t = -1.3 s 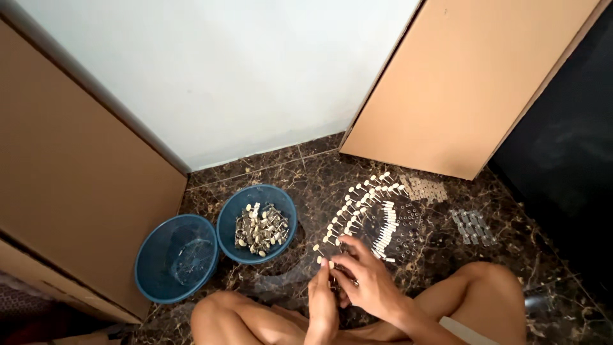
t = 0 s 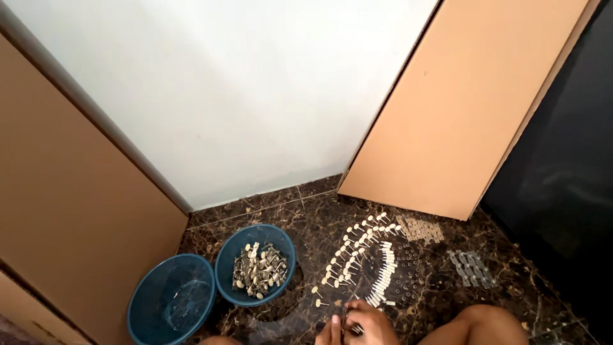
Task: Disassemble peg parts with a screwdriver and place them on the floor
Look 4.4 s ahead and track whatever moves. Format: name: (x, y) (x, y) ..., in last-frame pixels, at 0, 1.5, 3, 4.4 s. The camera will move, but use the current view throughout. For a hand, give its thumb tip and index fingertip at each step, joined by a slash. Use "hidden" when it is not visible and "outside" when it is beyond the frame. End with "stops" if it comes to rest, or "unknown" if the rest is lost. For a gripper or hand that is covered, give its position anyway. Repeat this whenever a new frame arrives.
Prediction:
metal tuner mounting plate: (345, 331) (311, 284) (339, 304) (335, 298)
single white-headed tuning peg: hidden (309, 312) hidden (330, 321)
left hand: (333, 312)/(341, 321) (306, 283)/(319, 271) (337, 296)/(342, 271) (324, 297)/(333, 279)
right hand: (345, 326)/(351, 326) (339, 288)/(338, 284) (327, 328)/(333, 329) (337, 323)/(341, 324)

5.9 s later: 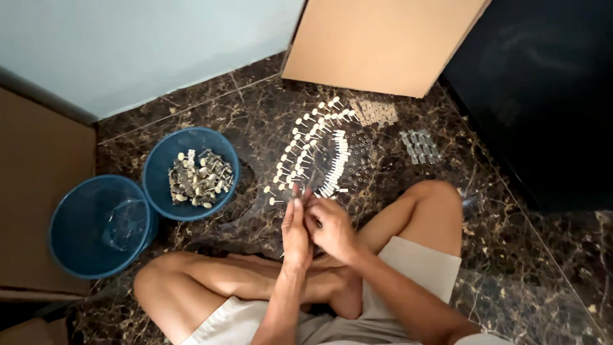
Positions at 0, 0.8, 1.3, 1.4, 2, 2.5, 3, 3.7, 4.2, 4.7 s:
metal tuner mounting plate: (307, 195) (396, 144) (391, 153) stops
black-handled screwdriver: hidden (297, 239) (297, 239) (297, 239) (360, 185) (367, 185) (367, 187) (362, 188) stops
tuner assembly with white pegs: hidden hidden hidden hidden hidden hidden (190, 173) (170, 171) (215, 179) (252, 186)
left hand: (298, 197)/(297, 185) (277, 205)/(280, 197) (272, 236)/(266, 235) (277, 254)/(267, 250) (297, 244)/(299, 236) (304, 210)/(303, 207) (214, 183)/(210, 178) (162, 166)/(167, 169) (203, 174)/(221, 167) (255, 194)/(243, 182)
right hand: (307, 212)/(308, 214) (398, 154)/(408, 150) (334, 202)/(333, 198) (307, 234)/(307, 221) (353, 184)/(360, 178) (364, 177)/(379, 164) (370, 181)/(382, 164) (366, 181)/(375, 164) (364, 181)/(374, 165) (361, 180)/(370, 165)

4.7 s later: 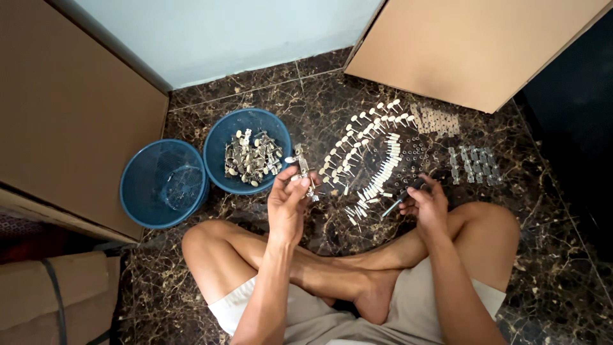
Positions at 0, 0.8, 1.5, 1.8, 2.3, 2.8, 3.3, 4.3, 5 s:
black-handled screwdriver: (404, 196) (403, 196) (402, 194) (395, 195) (395, 189) (391, 186) (388, 185) (382, 185) (383, 193)
tuner assembly with white pegs: (304, 172) (306, 191) (320, 200) (317, 214) (328, 221) (334, 221) (336, 219) (339, 218) (347, 223)
left hand: (305, 181)/(295, 167) (310, 201)/(301, 194) (318, 219)/(315, 173) (308, 201)/(311, 185) (314, 198)/(330, 193) (306, 202)/(326, 196) (309, 201)/(329, 198) (312, 202)/(329, 198) (317, 202)/(346, 199)
right hand: (409, 188)/(421, 175) (411, 188)/(421, 175) (411, 187)/(420, 173) (406, 189)/(418, 171) (414, 184)/(435, 159) (414, 187)/(438, 165) (411, 184)/(432, 167) (409, 178)/(423, 171) (435, 168)/(426, 185)

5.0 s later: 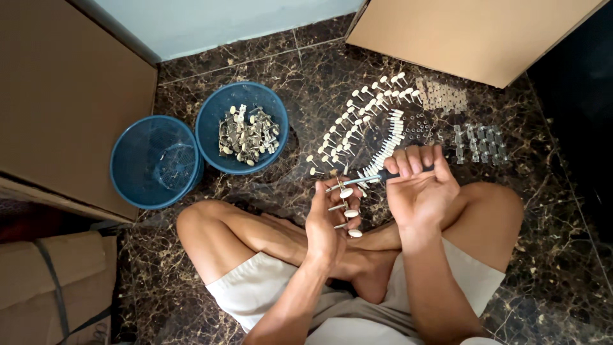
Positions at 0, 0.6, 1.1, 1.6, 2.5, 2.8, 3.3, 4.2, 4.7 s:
black-handled screwdriver: (385, 174) (403, 187) (419, 180) (418, 204) (422, 239) (419, 243) (414, 242) (423, 245) (411, 235)
tuner assembly with white pegs: (347, 205) (354, 216) (357, 219) (351, 225) (352, 234) (352, 235) (353, 233) stops
left hand: (315, 183)/(346, 180) (330, 183)/(365, 182) (339, 187)/(361, 194) (347, 195)/(350, 203) (352, 206)/(357, 210) (354, 204)/(360, 213) (353, 200)/(365, 210) (354, 204)/(370, 209) (357, 196)/(368, 206)
right hand: (441, 148)/(430, 166) (482, 150)/(457, 189) (497, 164)/(470, 158) (442, 210)/(469, 195) (466, 268)/(504, 262) (448, 273)/(492, 275) (452, 276)/(477, 269) (479, 274)/(483, 268) (417, 266)/(462, 252)

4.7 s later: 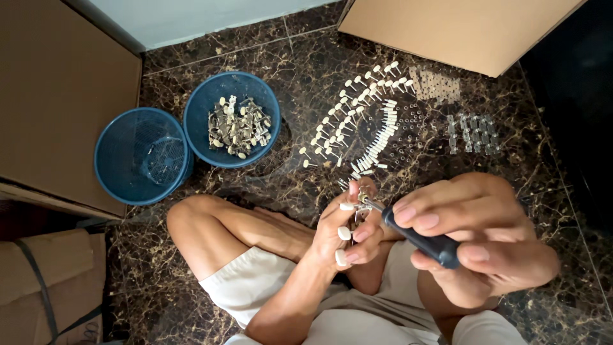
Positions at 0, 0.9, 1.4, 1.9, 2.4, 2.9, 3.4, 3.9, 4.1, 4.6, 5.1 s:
black-handled screwdriver: (412, 230) (411, 227) (441, 190) (411, 199) (412, 205) (428, 209) (446, 214) (432, 227) (428, 224) (410, 231) (410, 225)
tuner assembly with white pegs: (352, 223) (353, 223) (352, 226) (349, 226) (349, 226) (347, 225) (343, 221) (342, 221) (343, 221) (341, 218) (343, 216)
left hand: (353, 190)/(365, 200) (356, 190)/(367, 200) (351, 192)/(365, 200) (348, 186)/(371, 221) (352, 190)/(362, 203) (351, 197)/(360, 198) (346, 193)/(356, 193) (347, 192)/(355, 196) (346, 192)/(352, 195) (344, 188)/(341, 194) (345, 185)/(343, 193)
right hand: (417, 262)/(465, 247) (424, 264)/(459, 250) (422, 193)/(418, 182) (371, 200)/(363, 198) (375, 204)/(362, 198) (414, 194)/(382, 176) (466, 234)/(509, 219) (466, 259)/(501, 245) (461, 257)/(498, 246) (436, 287)/(463, 279) (433, 268)/(461, 250)

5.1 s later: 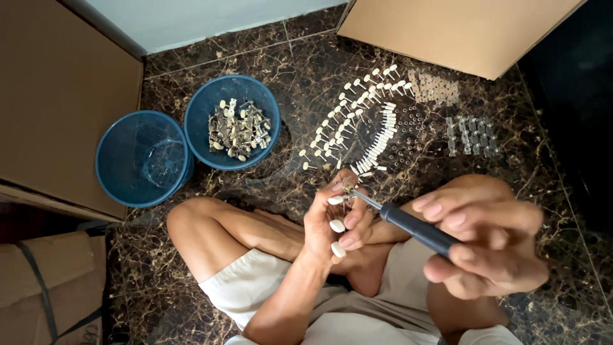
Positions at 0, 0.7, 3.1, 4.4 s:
black-handled screwdriver: (410, 224) (411, 213) (386, 174) (381, 173)
tuner assembly with white pegs: (343, 217) (343, 213) (340, 190) (341, 211)
left hand: (345, 186)/(343, 194) (344, 184)/(344, 194) (340, 168)/(341, 199) (340, 179)/(343, 195)
right hand: (433, 267)/(460, 249) (441, 246)/(459, 229) (401, 180)/(412, 161) (386, 179)/(410, 161)

